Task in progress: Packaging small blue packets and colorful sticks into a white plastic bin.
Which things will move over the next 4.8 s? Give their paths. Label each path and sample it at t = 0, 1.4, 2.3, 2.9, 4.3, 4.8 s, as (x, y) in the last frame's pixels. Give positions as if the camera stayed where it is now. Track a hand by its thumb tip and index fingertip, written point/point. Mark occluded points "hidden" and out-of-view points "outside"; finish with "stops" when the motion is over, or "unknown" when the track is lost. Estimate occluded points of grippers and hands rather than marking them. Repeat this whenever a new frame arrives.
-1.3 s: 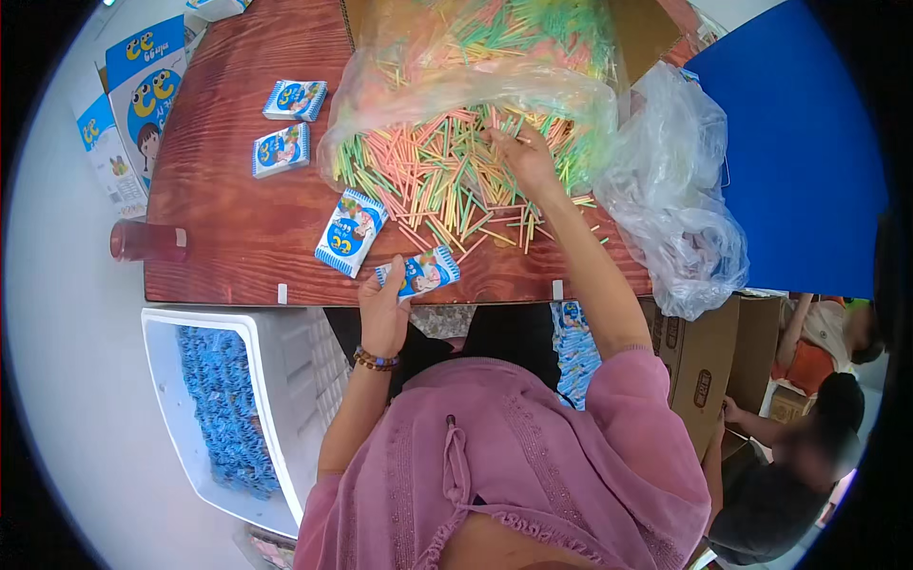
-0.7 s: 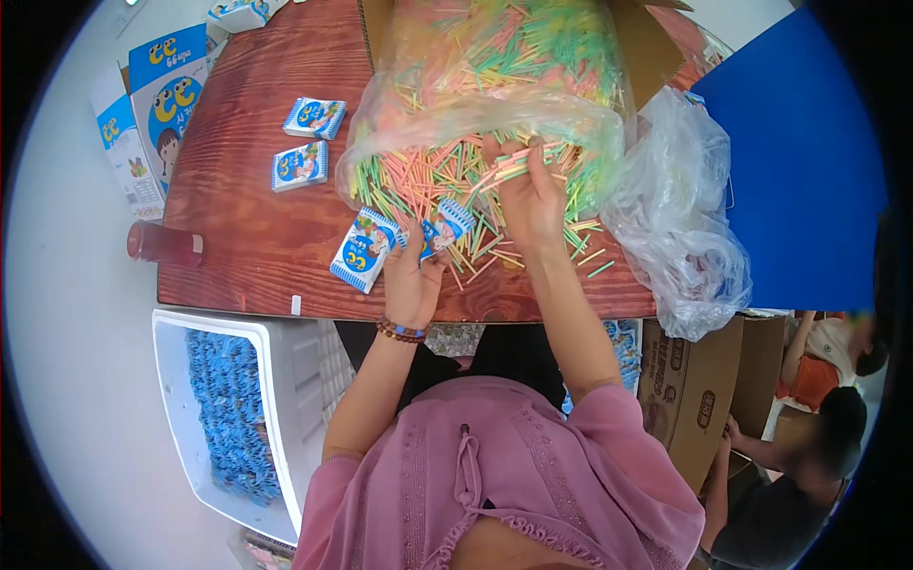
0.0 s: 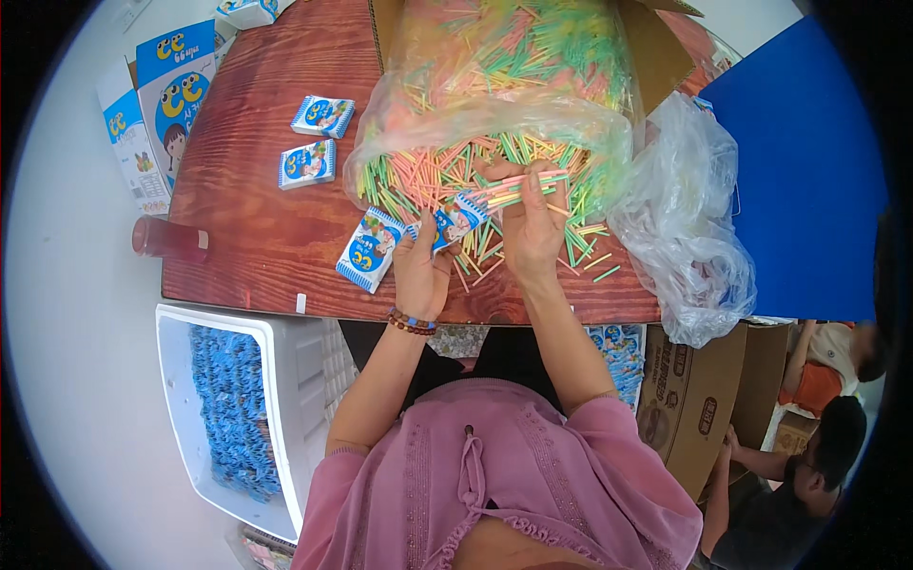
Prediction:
small blue and white packet: (454, 222) (454, 199) (466, 187) (441, 208) (422, 219) (429, 223)
bunch of colorful sticks: (516, 188) (498, 177) hidden hidden hidden hidden
left hand: (426, 215)/(439, 215) (427, 197)/(446, 185) (423, 199)/(419, 165) (438, 209)/(442, 198) (416, 231)/(415, 222) (425, 230)/(426, 219)
right hand: (535, 177)/(523, 172) (548, 150)/(508, 123) (477, 187)/(469, 180) (449, 192)/(451, 197) (451, 206)/(452, 204) (446, 211)/(446, 208)

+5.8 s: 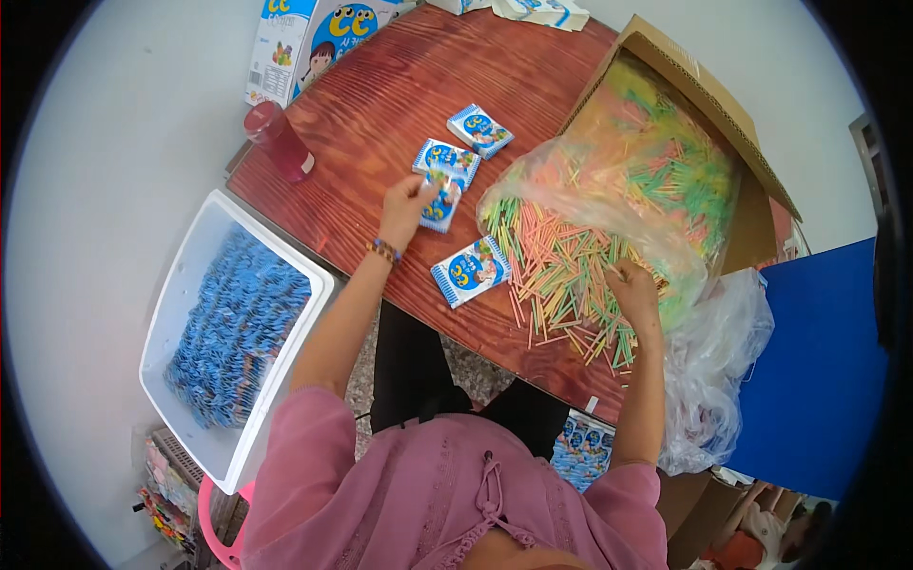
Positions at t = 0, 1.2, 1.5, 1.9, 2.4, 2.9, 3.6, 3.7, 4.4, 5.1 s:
small blue and white packet: (471, 271) (471, 271) (480, 262) (483, 265) (495, 293) (516, 308) (501, 330) (498, 330) (501, 329) (501, 323)
left hand: (436, 187)/(437, 187) (456, 250)/(450, 242) (461, 246)/(456, 237) (475, 255)/(477, 249) (477, 274)/(483, 270) (487, 285)/(496, 280) (480, 311)/(490, 311) stops
right hand: (611, 272)/(615, 276) (524, 259)/(528, 247) (495, 236)/(499, 229) (506, 263)/(502, 260) (520, 293)/(515, 296) (521, 329)/(518, 311) (618, 262)/(634, 252) (613, 257)/(636, 243) (619, 254)/(629, 244) (626, 260)/(623, 251)

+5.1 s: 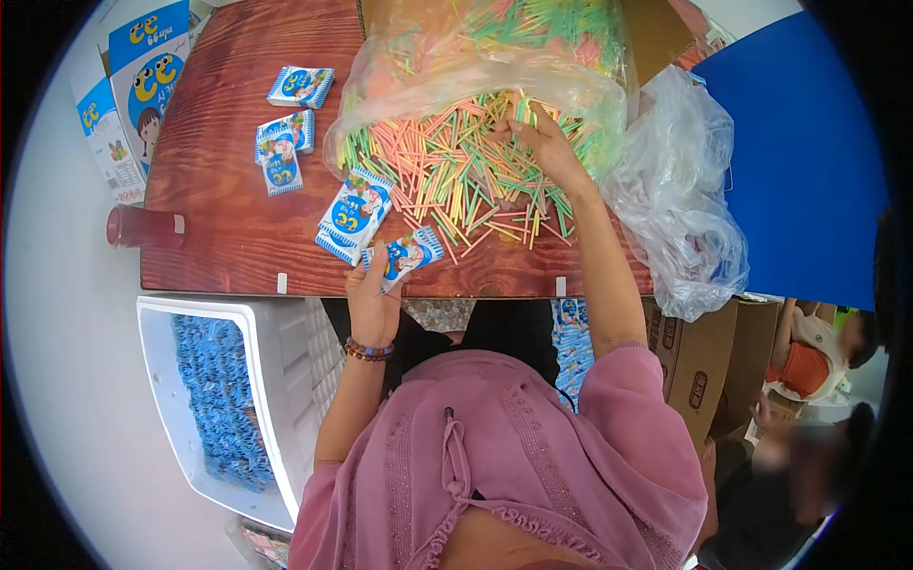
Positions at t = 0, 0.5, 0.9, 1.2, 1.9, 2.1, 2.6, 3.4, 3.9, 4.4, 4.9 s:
small blue and white packet: (407, 255) (430, 194) (436, 187) (439, 191) (447, 190) (456, 186) (454, 169) (445, 151) (361, 176) (286, 171) (281, 174)
bunch of colorful sticks: (522, 114) (505, 136) (517, 141) (511, 151) (502, 153) (506, 152) hidden hidden hidden hidden hidden
left hand: (378, 249)/(387, 245) (398, 191)/(412, 193) (403, 182)/(416, 185) (410, 184)/(423, 186) (415, 182)/(431, 183) (421, 179)/(437, 177) (424, 168)/(438, 158) (390, 168)/(418, 144) (362, 180)/(361, 171) (281, 192)/(262, 183) (345, 211)/(326, 215)
right hand: (515, 117)/(511, 109) (528, 114)/(505, 119) (547, 119)/(521, 120) (537, 130)/(509, 129) (514, 139)/(499, 121) (506, 142)/(484, 130) (505, 139)/(480, 106) (465, 150)/(459, 147) (374, 163)/(375, 166) (286, 151)/(301, 147) (397, 168)/(401, 177)

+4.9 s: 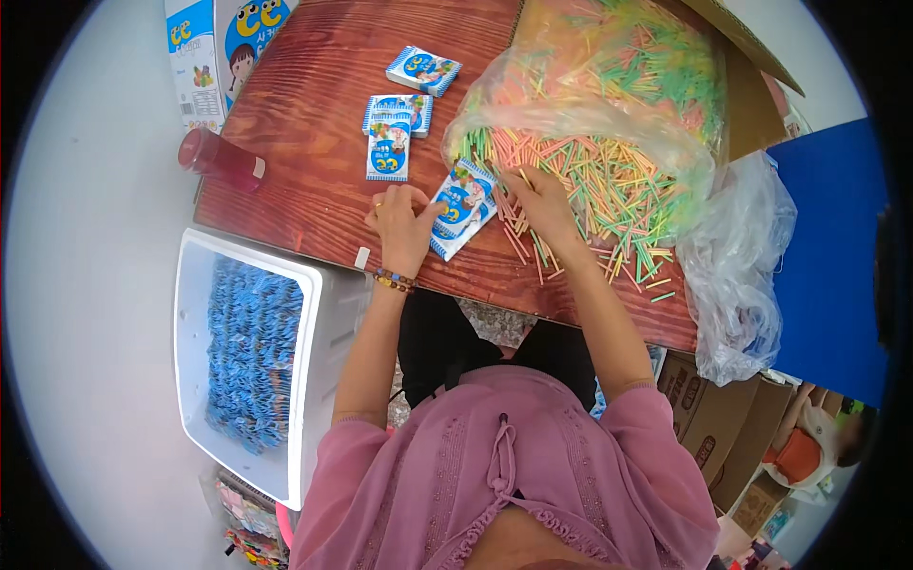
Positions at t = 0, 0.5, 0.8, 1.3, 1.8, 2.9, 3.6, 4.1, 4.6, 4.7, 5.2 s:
small blue and white packet: (461, 201) (481, 204) (498, 224) (508, 236) (521, 233) (520, 270) (522, 270) (523, 271) (518, 266) (516, 262) (554, 209)
bunch of colorful sticks: hidden hidden hidden hidden hidden hidden hidden (615, 163) (615, 162) (619, 168) (628, 180)
left hand: (442, 205)/(423, 204) (457, 197)/(448, 182) (476, 216)/(479, 207) (487, 224)/(489, 219) (480, 217)/(488, 216) (496, 258)/(504, 259) (498, 259)/(506, 258) (498, 261)/(505, 259) (496, 258)/(504, 257) (493, 251)/(502, 251) (515, 203)/(526, 205)
right hand: (507, 179)/(505, 188) (501, 196)/(496, 191) (520, 215)/(516, 212) (524, 227)/(520, 228) (546, 248)/(536, 229) (602, 198)/(612, 177) (609, 173)/(609, 165) (603, 167)/(599, 159) (608, 162)/(605, 151) (621, 159)/(614, 147) (641, 167)/(634, 159)

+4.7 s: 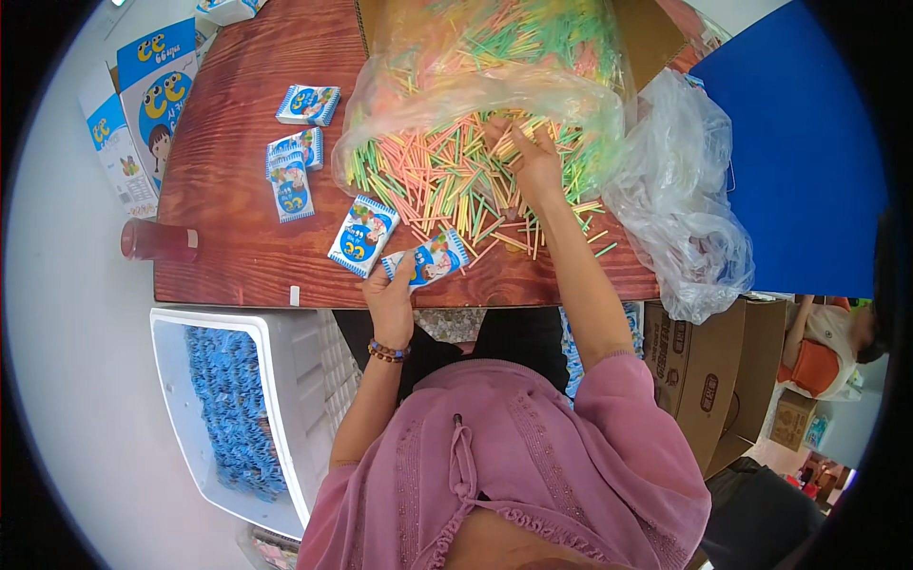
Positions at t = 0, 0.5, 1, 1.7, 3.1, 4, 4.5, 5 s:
small blue and white packet: (428, 261) (445, 200) (443, 203) (437, 200) (407, 179) (427, 206) (406, 212) (375, 207)
bunch of colorful sticks: (519, 135) (523, 145) (496, 165) hidden hidden hidden hidden hidden
left hand: (408, 256)/(418, 254) (412, 204)/(425, 203) (413, 206)/(428, 200) (407, 200)/(419, 192) (368, 194)/(386, 172) (394, 202)/(411, 183) (384, 203)/(397, 192) (347, 212)/(365, 193)
right hand: (517, 126)/(509, 116) (533, 128)/(524, 121) (513, 152)/(504, 141) (477, 162)/(445, 160) (425, 174)/(420, 174) (466, 141)/(425, 133) (418, 195)/(402, 177) (390, 204)/(385, 189)

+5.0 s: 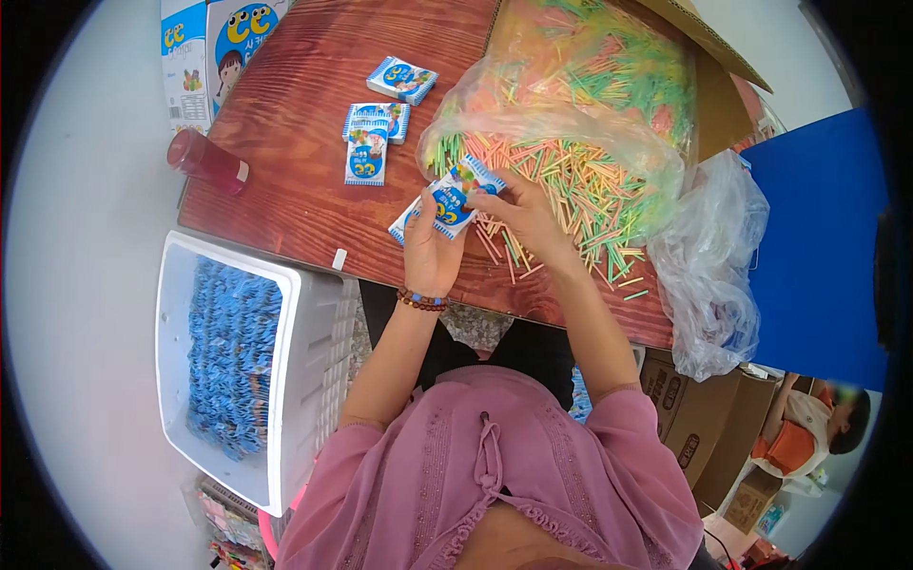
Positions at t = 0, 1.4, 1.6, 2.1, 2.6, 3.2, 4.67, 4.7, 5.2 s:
small blue and white packet: (459, 195) (366, 160) stops
small blue and white packet: (405, 224) (421, 211) (417, 207) (422, 208) (447, 221) (467, 228) (469, 261) stops
left hand: (426, 192)/(446, 180) (410, 210)/(390, 201) (409, 208)/(388, 199) (403, 199)/(395, 191) (441, 213)/(442, 205) (456, 214)/(460, 211) (445, 249)/(453, 243) stops
right hand: (473, 197)/(469, 182) (446, 194)/(455, 187) (453, 190)/(459, 178) (453, 186)/(453, 185) (477, 213)/(482, 223) (492, 215)/(492, 230) (592, 182)/(596, 154) (592, 183)/(596, 157) (588, 189)/(593, 165)

